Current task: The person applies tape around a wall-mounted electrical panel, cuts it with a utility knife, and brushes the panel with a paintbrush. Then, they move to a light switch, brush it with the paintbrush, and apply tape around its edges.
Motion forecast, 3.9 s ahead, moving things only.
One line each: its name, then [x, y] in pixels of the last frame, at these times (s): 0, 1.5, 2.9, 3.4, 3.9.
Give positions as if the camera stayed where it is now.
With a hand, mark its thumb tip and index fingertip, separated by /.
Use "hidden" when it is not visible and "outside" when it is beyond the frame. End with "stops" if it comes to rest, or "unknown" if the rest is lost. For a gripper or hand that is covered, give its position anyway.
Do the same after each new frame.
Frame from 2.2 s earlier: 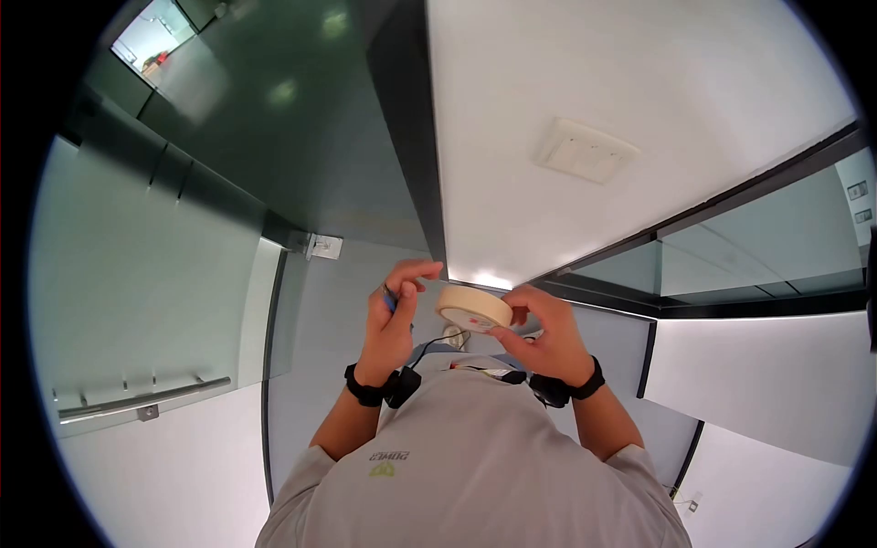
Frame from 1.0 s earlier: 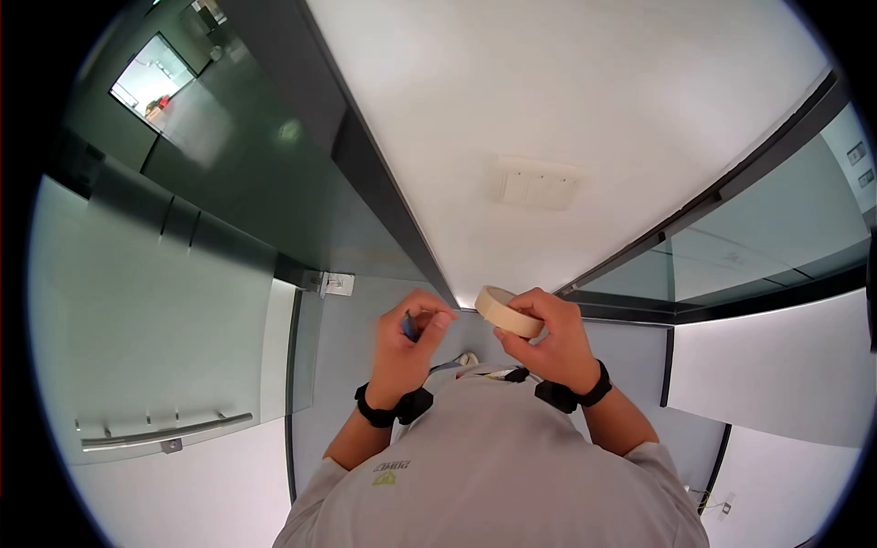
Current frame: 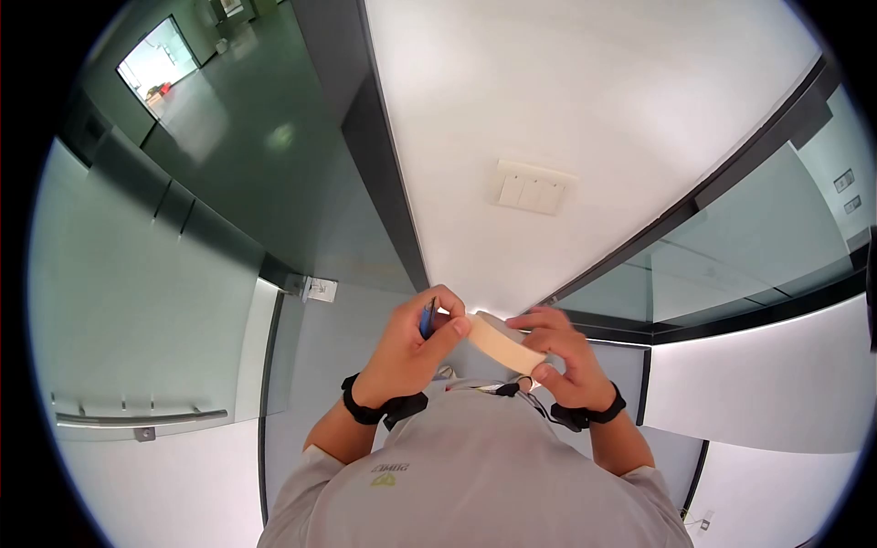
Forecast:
beige masking tape roll: [507, 344] [583, 207] stops
blue utility knife: [428, 321] [451, 164] [451, 170] [441, 159] [436, 150]
left hand: [465, 318]/[458, 324] [495, 144]/[481, 142] [490, 143]/[477, 146] [487, 142]/[466, 156] [493, 136]/[468, 153]
right hand: [532, 371]/[526, 361] [570, 235]/[587, 227] [560, 236]/[578, 229] stops

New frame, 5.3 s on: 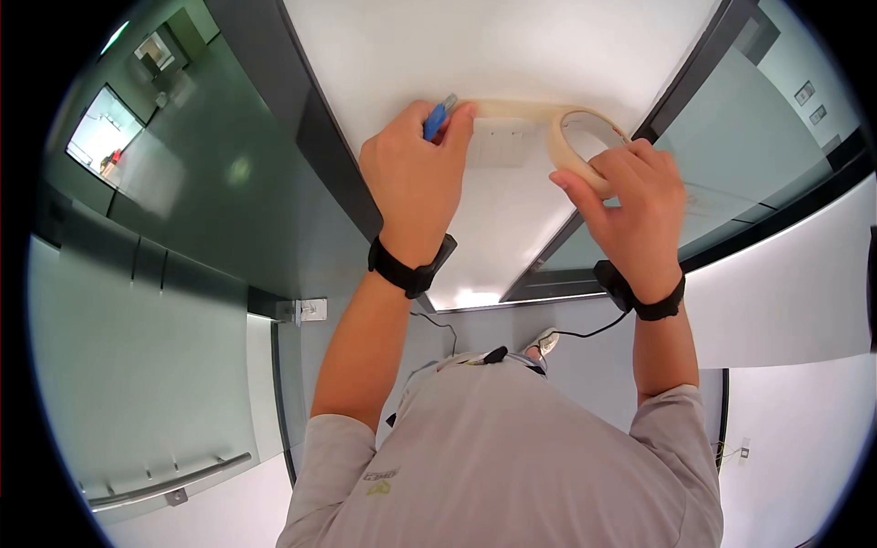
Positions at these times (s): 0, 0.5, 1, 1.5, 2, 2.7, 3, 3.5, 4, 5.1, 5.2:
beige masking tape roll: [592, 152] [589, 146] [584, 145] [581, 148] [585, 145] [585, 146] [586, 147] [573, 154] stops
blue utility knife: [436, 121] [450, 117] [497, 110] [393, 120] [415, 127] [518, 111] [525, 113] [518, 119] [496, 126] [536, 123] [553, 141]
left hand: [473, 107]/[443, 138] [489, 106]/[458, 130] [522, 113]/[488, 132] [455, 103]/[411, 141] [471, 103]/[430, 146] [542, 104]/[496, 133] [552, 101]/[504, 138] [549, 102]/[504, 133] [527, 104]/[496, 135] [535, 117]/[515, 129] [540, 119]/[516, 133]
right hand: [555, 177]/[598, 180] [547, 165]/[587, 171] [542, 168]/[586, 173] [536, 171]/[580, 178] [538, 162]/[582, 174] [540, 163]/[589, 177] [536, 168]/[585, 170] [542, 201]/[581, 169] [503, 267]/[508, 248] [534, 117]/[536, 100] [598, 122]/[602, 100]

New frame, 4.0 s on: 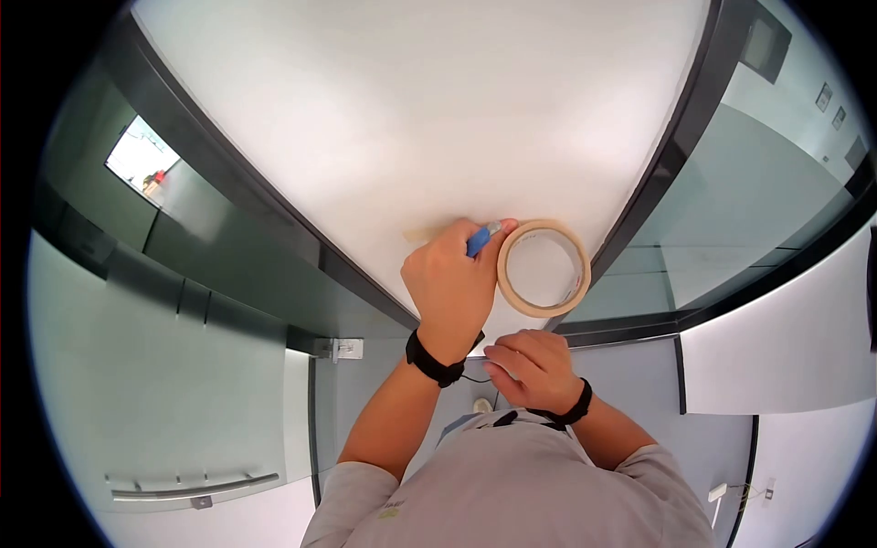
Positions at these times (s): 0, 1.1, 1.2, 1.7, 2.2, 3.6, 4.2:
beige masking tape roll: [544, 267] [544, 267] [544, 267] [545, 278] [549, 275] [570, 269] [545, 273]
blue utility knife: [480, 240] [506, 248] [531, 253] [506, 232] [523, 227] [614, 320] [621, 329]
left hand: [507, 215]/[481, 246] [512, 233]/[494, 246] [520, 230]/[499, 244] [515, 226]/[498, 240] [511, 227]/[496, 239] [477, 282]/[449, 266] [561, 323]/[542, 295]
right hand: [489, 362]/[491, 350] [496, 254]/[499, 235] [549, 264]/[554, 241] [528, 262]/[538, 241] [536, 210]/[547, 201] [560, 318]/[591, 270] [617, 320]/[624, 285]

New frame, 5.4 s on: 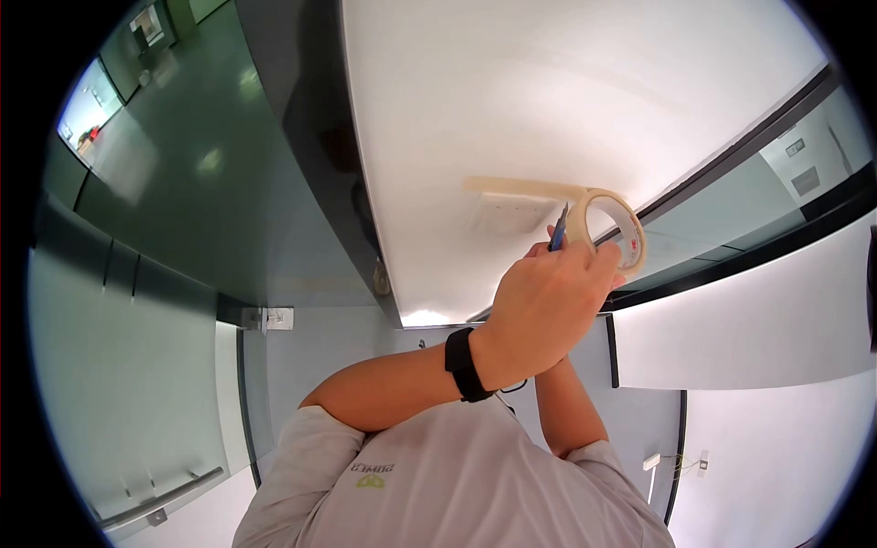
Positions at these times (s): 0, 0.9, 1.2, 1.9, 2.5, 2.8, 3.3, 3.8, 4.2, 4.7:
beige masking tape roll: [607, 233] [610, 234] [610, 233] [614, 234] [612, 235] [612, 232] [603, 316] [449, 332] [423, 347] [420, 347]
blue utility knife: [558, 234] [555, 223] [554, 223] [547, 228] [535, 232] [564, 256] [608, 294] [549, 279] [595, 216] [591, 217]
left hand: [616, 278]/[593, 262] [619, 275]/[597, 265] [617, 275]/[598, 265] [618, 275]/[604, 262] [612, 277]/[597, 267] [610, 275]/[598, 258] [573, 349]/[575, 328] [444, 362]/[429, 350] [420, 379]/[408, 370] [417, 376]/[405, 368]
right hand: [523, 290]/[533, 273] [520, 290]/[531, 276] [519, 290]/[529, 276] [514, 289]/[525, 277] [506, 289]/[517, 278] [509, 286]/[520, 277] [592, 299]/[586, 291] [555, 290]/[552, 270] [553, 197]/[582, 224] [556, 193]/[577, 222]

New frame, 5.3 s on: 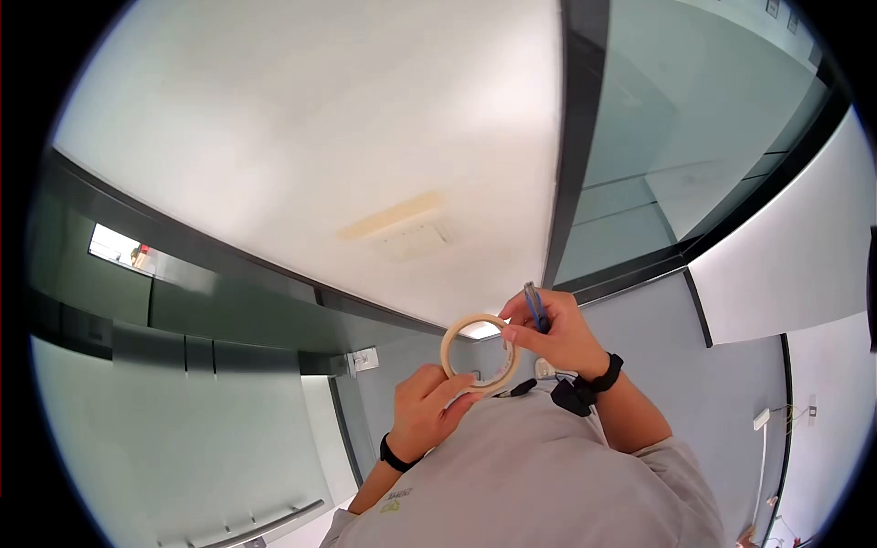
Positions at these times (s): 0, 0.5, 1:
beige masking tape roll: [480, 353] [533, 349] [497, 370]
blue utility knife: [537, 308] [546, 305] [502, 327]
left hand: [484, 393]/[468, 373] [482, 347]/[466, 325] [462, 354]/[463, 348]
right hand: [503, 330]/[506, 317] [532, 321]/[524, 320] [490, 342]/[485, 340]

